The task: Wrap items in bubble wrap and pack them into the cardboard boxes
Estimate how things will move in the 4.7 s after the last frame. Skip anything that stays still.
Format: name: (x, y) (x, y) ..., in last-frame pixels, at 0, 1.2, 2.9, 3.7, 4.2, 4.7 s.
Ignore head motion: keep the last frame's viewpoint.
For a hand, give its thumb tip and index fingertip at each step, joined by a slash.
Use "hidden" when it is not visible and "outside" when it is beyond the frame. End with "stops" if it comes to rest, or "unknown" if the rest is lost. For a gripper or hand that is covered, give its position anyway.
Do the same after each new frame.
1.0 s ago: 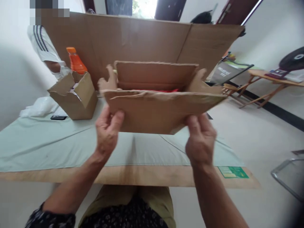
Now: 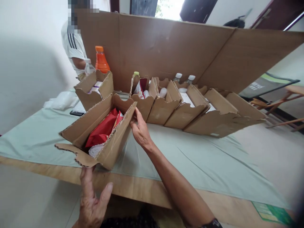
cardboard box with red snack bags: (105, 132) (117, 100) stops
cardboard box with white and purple packs: (95, 89) (95, 89) hidden hidden (157, 127) (157, 127)
long bubble wrap sheet: (62, 99) (62, 99) (62, 99) (107, 129) (146, 155) (150, 172)
left hand: (110, 185)/(89, 165) (94, 107)/(87, 89) (96, 120)/(95, 114) unknown
right hand: (131, 122)/(132, 105) (132, 129)/(130, 122) unknown

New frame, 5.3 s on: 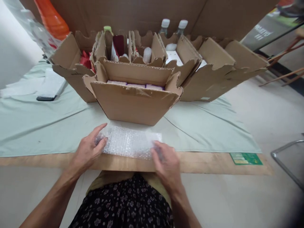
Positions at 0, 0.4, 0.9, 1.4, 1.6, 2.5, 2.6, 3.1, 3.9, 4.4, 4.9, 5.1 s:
cardboard box with white and purple packs: (134, 95) (134, 95) (139, 92) stops
long bubble wrap sheet: (131, 142) (143, 140) (141, 139) (140, 138) (138, 139) (139, 138) (136, 139) (150, 140) (135, 137) (133, 137) stops
left hand: (106, 136)/(106, 124) (102, 139)/(103, 130) (119, 116)/(115, 102) (130, 142)/(132, 123) (127, 151)/(131, 135) (115, 150)/(121, 139) (122, 154)/(127, 143) (151, 162)/(158, 149) (119, 134)/(119, 122) (121, 137)/(125, 124) (124, 145)/(127, 134) (122, 143)/(125, 133)
right hand: (153, 148)/(150, 141) (182, 139)/(185, 134) (162, 107)/(161, 99) (148, 135)/(145, 122) (146, 143)/(146, 130) (179, 136)/(181, 132) (176, 134)/(176, 134) (193, 138)/(193, 132) (150, 143)/(148, 137) (145, 142)/(140, 135) (152, 135)/(154, 132) (145, 135)/(148, 136)

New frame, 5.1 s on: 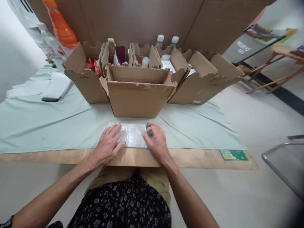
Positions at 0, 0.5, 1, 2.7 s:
long bubble wrap sheet: (132, 135) (143, 141) (146, 135) (144, 72)
left hand: (123, 140)/(125, 131) (125, 137)/(123, 138) (125, 139)/(128, 134) (128, 65)/(124, 78)
right hand: (144, 133)/(146, 133) (159, 136)/(161, 139) (161, 132)/(165, 131) (164, 70)/(164, 78)

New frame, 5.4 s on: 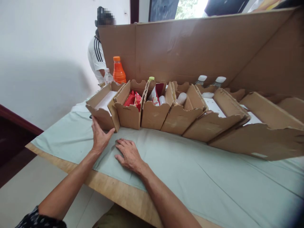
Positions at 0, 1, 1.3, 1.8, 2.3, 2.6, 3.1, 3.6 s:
cardboard box with white and purple packs: (105, 108) (109, 100) stops
left hand: (114, 130)/(93, 116) (114, 129)/(105, 120) (113, 142)/(112, 133) (106, 152)/(105, 142) (106, 151)/(104, 141) (106, 152)/(104, 142) (107, 152)/(105, 143) (128, 155)/(129, 143)
right hand: (115, 157)/(114, 147) (112, 156)/(112, 147) (108, 175)/(110, 162) (179, 168)/(181, 157) (177, 170)/(179, 158) (178, 171)/(180, 159) (179, 173)/(181, 161) (174, 190)/(176, 174)

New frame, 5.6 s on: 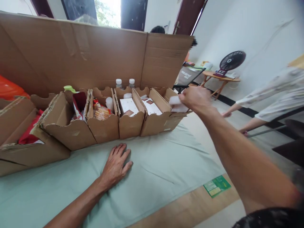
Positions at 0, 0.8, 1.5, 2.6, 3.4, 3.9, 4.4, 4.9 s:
small bubble wrap piece: (178, 103) (124, 160) (122, 176) (107, 197) (107, 185) (112, 187) stops
small bubble wrap piece: (127, 96) (127, 96) (127, 96) (89, 175) hidden hidden hidden hidden
rolled bubble wrap piece: (110, 103) (110, 103) (110, 103) (110, 103) (94, 82) hidden hidden hidden
rolled bubble wrap piece: (85, 111) (85, 111) (85, 111) (85, 111) (85, 111) (85, 111) (79, 102) hidden
left hand: (129, 160)/(130, 150) (114, 175)/(124, 169) (108, 181)/(119, 179) (94, 190)/(101, 188) (93, 193)/(100, 181) (101, 197)/(106, 177) (104, 196)/(105, 175) (104, 206)/(104, 188)
right hand: (185, 91)/(187, 94) (146, 94)/(143, 93) (129, 152)/(128, 157) (103, 164)/(101, 171) (99, 84)/(99, 85) (82, 112)/(84, 115) (80, 99)/(84, 98) (74, 169)/(77, 165)

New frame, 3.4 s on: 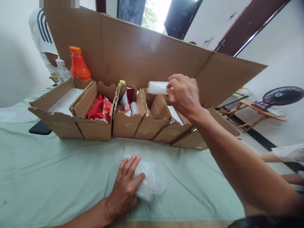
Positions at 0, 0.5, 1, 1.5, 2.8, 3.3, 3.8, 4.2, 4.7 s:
long bubble wrap sheet: (67, 101) (67, 101) (67, 101) (67, 101) (67, 101) (70, 101) (82, 47) (169, 153) (10, 154)
small bubble wrap piece: (150, 184) (152, 187) (148, 184) (154, 187) (153, 189) (153, 186) (152, 182) (108, 180) outside
rolled bubble wrap piece: (134, 108) (134, 108) (133, 100) hidden hidden hidden hidden hidden hidden
left hand: (134, 185)/(144, 177) (138, 191)/(147, 176) (138, 191)/(143, 172) (144, 201)/(145, 185) (145, 202)/(145, 181) unknown
right hand: (167, 92)/(163, 92) (148, 112)/(145, 115) (136, 98)/(137, 97) (144, 162)/(143, 159) (109, 111)/(105, 115) (77, 100)/(78, 98) (84, 61)/(87, 48) (157, 157)/(159, 147) (22, 165)/(3, 142)

